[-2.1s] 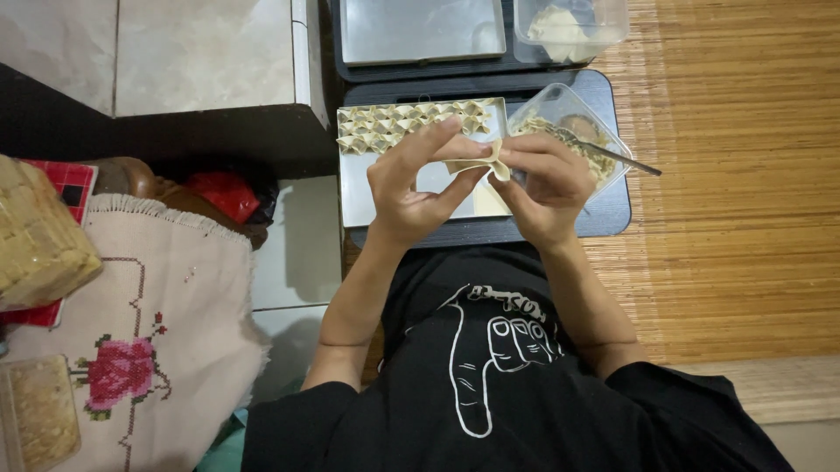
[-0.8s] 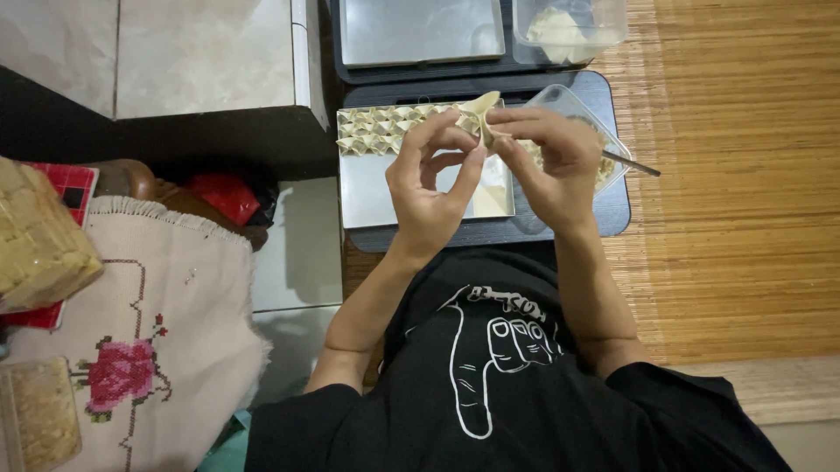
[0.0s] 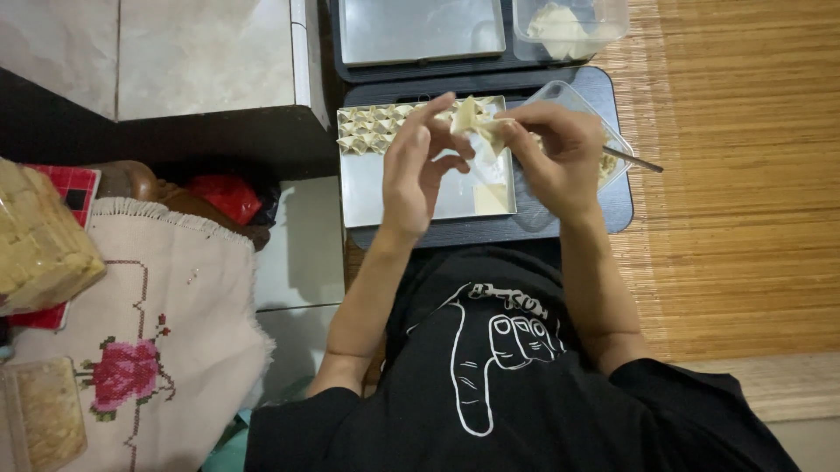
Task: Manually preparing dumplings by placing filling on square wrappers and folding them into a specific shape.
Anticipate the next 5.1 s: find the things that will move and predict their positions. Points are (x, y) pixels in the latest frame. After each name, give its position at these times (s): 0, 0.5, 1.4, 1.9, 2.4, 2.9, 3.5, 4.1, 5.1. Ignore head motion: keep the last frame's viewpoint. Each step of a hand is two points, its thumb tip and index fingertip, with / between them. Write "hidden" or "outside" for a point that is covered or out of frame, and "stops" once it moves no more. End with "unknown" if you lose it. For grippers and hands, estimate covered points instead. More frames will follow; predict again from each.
dumpling in a pale yellow square wrapper: (478, 127) (475, 149) (480, 150) (484, 157) (496, 163) (498, 175) (477, 149) (479, 159) (494, 145)
left hand: (428, 133)/(445, 95) (450, 147)/(476, 126) (458, 151)/(471, 139) (469, 155)/(476, 140) (489, 173)/(488, 153) (497, 181)/(489, 167) (474, 169)/(471, 151) (479, 162)/(434, 140) (474, 169)/(442, 136)
right hand: (500, 120)/(500, 117) (494, 132)/(490, 132) (496, 150)/(501, 140) (488, 161)/(495, 146) (494, 160)/(501, 147) (491, 176)/(495, 162) (473, 166)/(485, 151) (481, 165)/(484, 150) (489, 149)/(499, 142)

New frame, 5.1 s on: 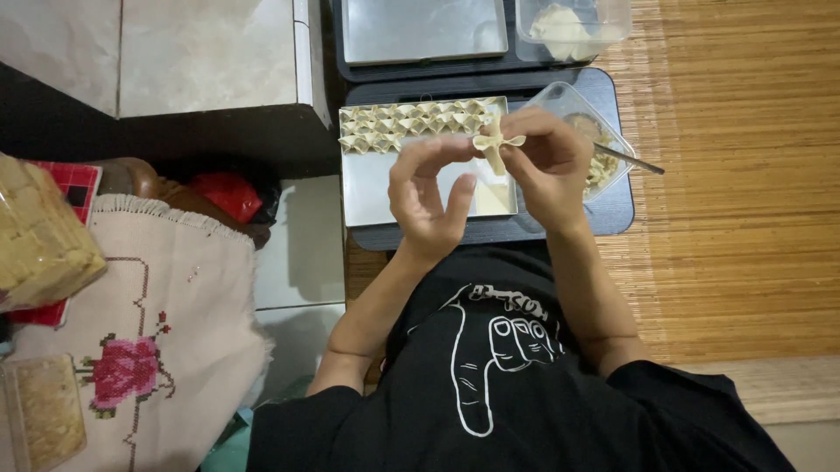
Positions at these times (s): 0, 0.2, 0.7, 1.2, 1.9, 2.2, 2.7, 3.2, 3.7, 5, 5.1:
dumpling in a pale yellow square wrapper: (496, 143) (490, 159) (489, 176) (484, 152) (479, 168) (463, 150) (465, 160) (461, 168) (455, 155) (450, 178) (446, 175)
left hand: (476, 167)/(444, 133) (486, 170)/(450, 133) (488, 179)/(456, 145) (478, 174)/(442, 146) (480, 170)/(445, 144) (460, 155)/(430, 142) (464, 171)/(429, 139) (465, 177)/(428, 143) (460, 168)/(429, 150) (449, 183)/(420, 168) (444, 180)/(415, 167)
right hand: (491, 147)/(501, 140) (488, 159)/(495, 144) (486, 173)/(490, 163) (480, 163)/(490, 149) (482, 166)/(479, 156) (466, 169)/(484, 142) (468, 165)/(471, 151) (462, 173)/(465, 163) (455, 178)/(463, 163) (458, 184)/(457, 176) (456, 188)/(461, 171)

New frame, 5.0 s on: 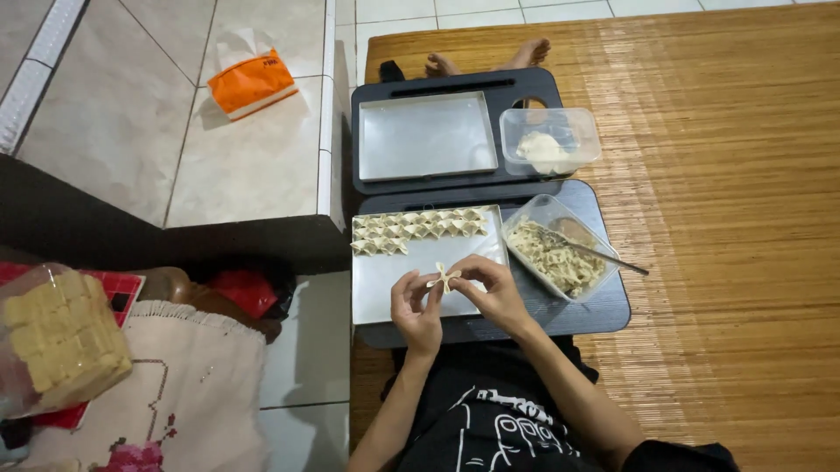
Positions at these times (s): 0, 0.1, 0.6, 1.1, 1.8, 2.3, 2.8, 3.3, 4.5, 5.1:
left hand: (444, 281)/(417, 269) (439, 278)/(413, 267) (441, 282)/(421, 269) (446, 284)/(425, 264) (441, 280)/(422, 261) (438, 284)/(420, 268) (430, 280)/(411, 267) (431, 277)/(418, 264) (427, 273)/(411, 261) (435, 280)/(411, 257)
right hand: (451, 282)/(450, 275) (450, 285)/(454, 270) (450, 278)/(451, 270) (451, 282)/(450, 278) (447, 275)/(444, 269) (441, 280)/(439, 276) (439, 285)/(442, 271) (443, 277)/(445, 271) (429, 290)/(440, 274) (442, 280)/(445, 276)

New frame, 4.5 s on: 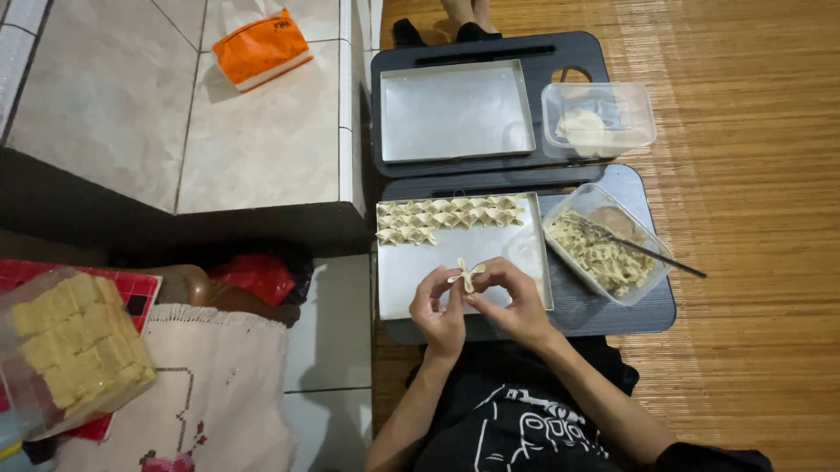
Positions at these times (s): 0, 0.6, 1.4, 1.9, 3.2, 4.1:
right hand: (466, 296)/(478, 279) (479, 285)/(482, 281) (475, 288)/(481, 274) (482, 281)/(482, 275) (484, 275)/(483, 268) (477, 274)/(485, 265)

